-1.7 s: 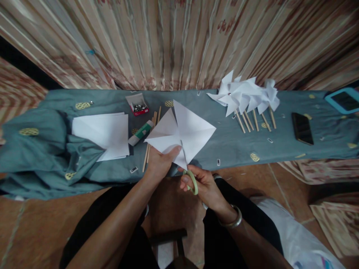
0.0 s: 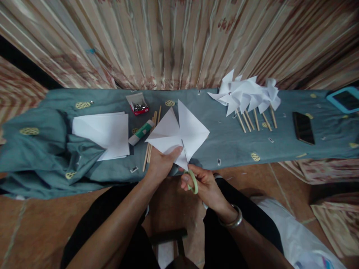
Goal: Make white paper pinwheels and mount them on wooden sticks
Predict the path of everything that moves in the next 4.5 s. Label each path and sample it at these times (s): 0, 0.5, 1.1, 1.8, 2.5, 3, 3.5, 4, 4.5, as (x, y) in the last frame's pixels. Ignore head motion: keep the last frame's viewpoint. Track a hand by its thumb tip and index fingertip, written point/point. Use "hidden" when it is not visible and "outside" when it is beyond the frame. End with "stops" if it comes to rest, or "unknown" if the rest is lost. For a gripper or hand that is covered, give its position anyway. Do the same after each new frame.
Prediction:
square white paper with diagonal cuts: (181, 136) (181, 136) (182, 136) (186, 136) (205, 150) (196, 136) (182, 131) (181, 126) (185, 129)
green-handled scissors: (188, 170) (188, 170) (191, 171) (241, 157) (240, 148) (228, 148) (215, 162) (212, 173) (212, 174)
left hand: (182, 147)/(175, 143) (182, 147)/(175, 142) (184, 146)/(177, 142) (185, 147)/(178, 140) (195, 147)/(195, 149) (211, 156)/(205, 155) (196, 145)/(189, 139) (193, 142)/(185, 133) (196, 146)/(189, 137)
right hand: (180, 178)/(180, 178) (180, 178)/(180, 179) (183, 180)/(181, 180) (230, 165)/(224, 156) (227, 153)/(228, 147) (215, 151)/(217, 148) (213, 164)/(203, 163) (210, 183)/(202, 180) (209, 184)/(201, 179)

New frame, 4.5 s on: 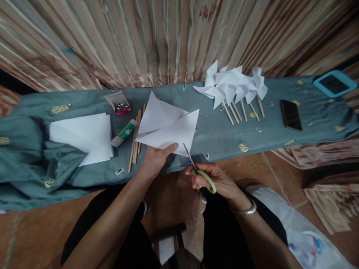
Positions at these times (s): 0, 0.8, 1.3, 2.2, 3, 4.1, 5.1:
square white paper with diagonal cuts: (167, 127) (169, 128) (171, 130) (175, 133) (177, 134) (178, 135) (173, 134)
green-handled scissors: (196, 170) (194, 169) (194, 168) (194, 167) (195, 168) (197, 168) (216, 141)
left hand: (179, 143)/(173, 134) (179, 144)/(175, 138) (182, 146)/(176, 137) (184, 150)/(179, 143) (187, 152)/(182, 145) (188, 154)/(183, 146) (184, 149)/(178, 143)

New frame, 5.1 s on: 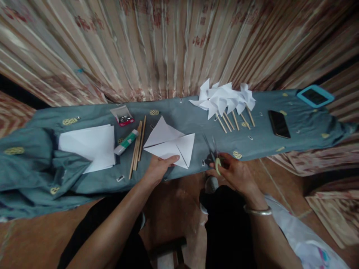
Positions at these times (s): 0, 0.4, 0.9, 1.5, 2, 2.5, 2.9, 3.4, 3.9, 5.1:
square white paper with diagonal cuts: (171, 143) (179, 145) (175, 148) stops
green-handled scissors: (211, 148) (216, 141) (212, 142) stops
green and white glue stick: (128, 141) (128, 141) (128, 141) (128, 141) (128, 141) (130, 138) (175, 160) (195, 145) (189, 143) (187, 137)
white glue stick cap: (119, 150) (119, 150) (119, 150) (119, 150) (118, 149) (118, 147) (160, 167) (125, 145) hidden (126, 145)
left hand: (181, 156)/(175, 151) (189, 158)/(184, 154) (180, 176)/(179, 177) (167, 172)/(173, 162) (134, 159)/(136, 148) (123, 148)/(124, 138) (167, 170)/(169, 157) (132, 146)/(133, 140) (138, 145)/(141, 134) unknown

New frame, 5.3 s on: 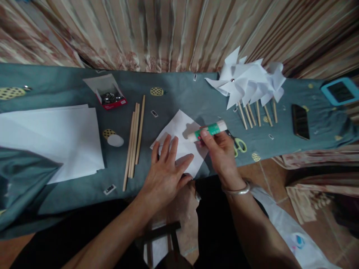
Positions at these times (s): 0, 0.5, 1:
green and white glue stick: (208, 131) (216, 130) (204, 133)
right hand: (203, 131)/(203, 132) (212, 127)/(209, 132) (193, 137)/(196, 136)

